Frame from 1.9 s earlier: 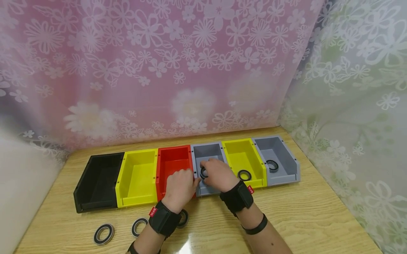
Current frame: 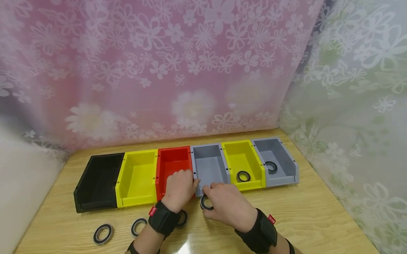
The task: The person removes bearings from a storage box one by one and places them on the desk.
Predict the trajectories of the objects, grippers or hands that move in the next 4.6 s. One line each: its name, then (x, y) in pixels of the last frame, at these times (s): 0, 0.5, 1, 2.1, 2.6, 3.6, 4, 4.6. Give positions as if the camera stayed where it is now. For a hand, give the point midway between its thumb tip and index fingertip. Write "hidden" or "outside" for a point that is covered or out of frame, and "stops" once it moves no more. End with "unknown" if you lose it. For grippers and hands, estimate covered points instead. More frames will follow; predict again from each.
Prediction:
black and silver ball bearing: (207, 202) (206, 205) (206, 210) (205, 210) (205, 212) (206, 211) (210, 214) (210, 214)
right hand: (209, 204) (208, 207) (209, 210) (207, 210) (208, 211) (209, 211) (207, 206) (206, 179)

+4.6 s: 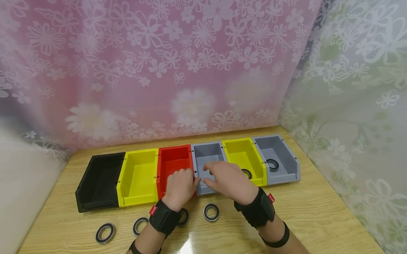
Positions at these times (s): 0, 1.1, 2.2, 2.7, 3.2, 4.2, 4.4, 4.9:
left hand: (199, 182) (199, 176) (229, 168) (234, 171) stops
right hand: (207, 178) (240, 150) (244, 149) (245, 149) (242, 151) (240, 163) (239, 165) (243, 171)

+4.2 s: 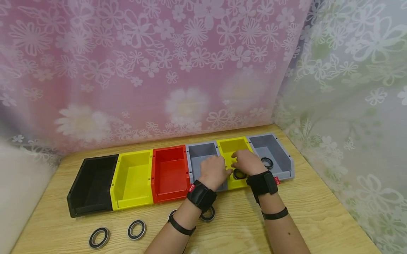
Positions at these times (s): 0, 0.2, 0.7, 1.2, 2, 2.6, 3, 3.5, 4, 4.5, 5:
black and silver ball bearing: (240, 174) (240, 174) (239, 174) (238, 175) hidden hidden hidden (240, 162) (238, 160) (238, 164) (242, 186)
right hand: (235, 162) (234, 163) (238, 169) (240, 171) (239, 173) (238, 173) (238, 172) (240, 166) (239, 162) (238, 166) (243, 189)

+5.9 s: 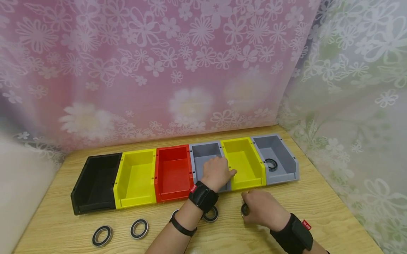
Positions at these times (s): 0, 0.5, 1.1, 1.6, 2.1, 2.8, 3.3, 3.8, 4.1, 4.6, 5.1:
left hand: (233, 173) (233, 173) (233, 173) (233, 173) (233, 173) (233, 174) (233, 173) (233, 174) (233, 174) (233, 175) (238, 167)
right hand: (250, 212) (248, 214) (248, 215) (247, 216) (248, 216) (243, 205) (242, 182) (238, 164) (239, 159) (245, 155) (261, 148)

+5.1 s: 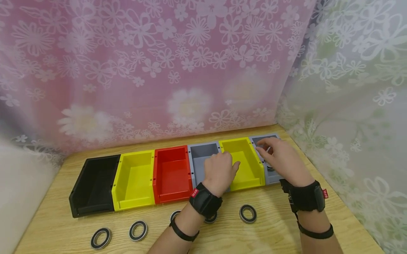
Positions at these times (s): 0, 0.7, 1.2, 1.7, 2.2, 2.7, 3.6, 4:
left hand: (237, 167) (254, 164) (265, 166) stops
right hand: (259, 148) (277, 143) (277, 144) (275, 144) (269, 148) (266, 152) (266, 161) (268, 162)

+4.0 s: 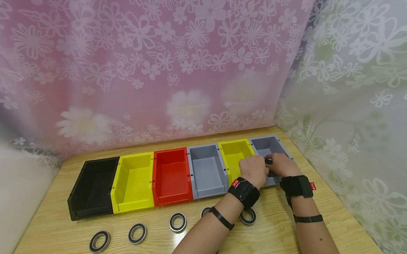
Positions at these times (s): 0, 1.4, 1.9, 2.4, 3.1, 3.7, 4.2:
black and silver ball bearing: (269, 162) (272, 158) (275, 158) (275, 163) (288, 184) (285, 204) hidden
right hand: (268, 163) (272, 159) (274, 157) (274, 163) (286, 185) (286, 205) unknown

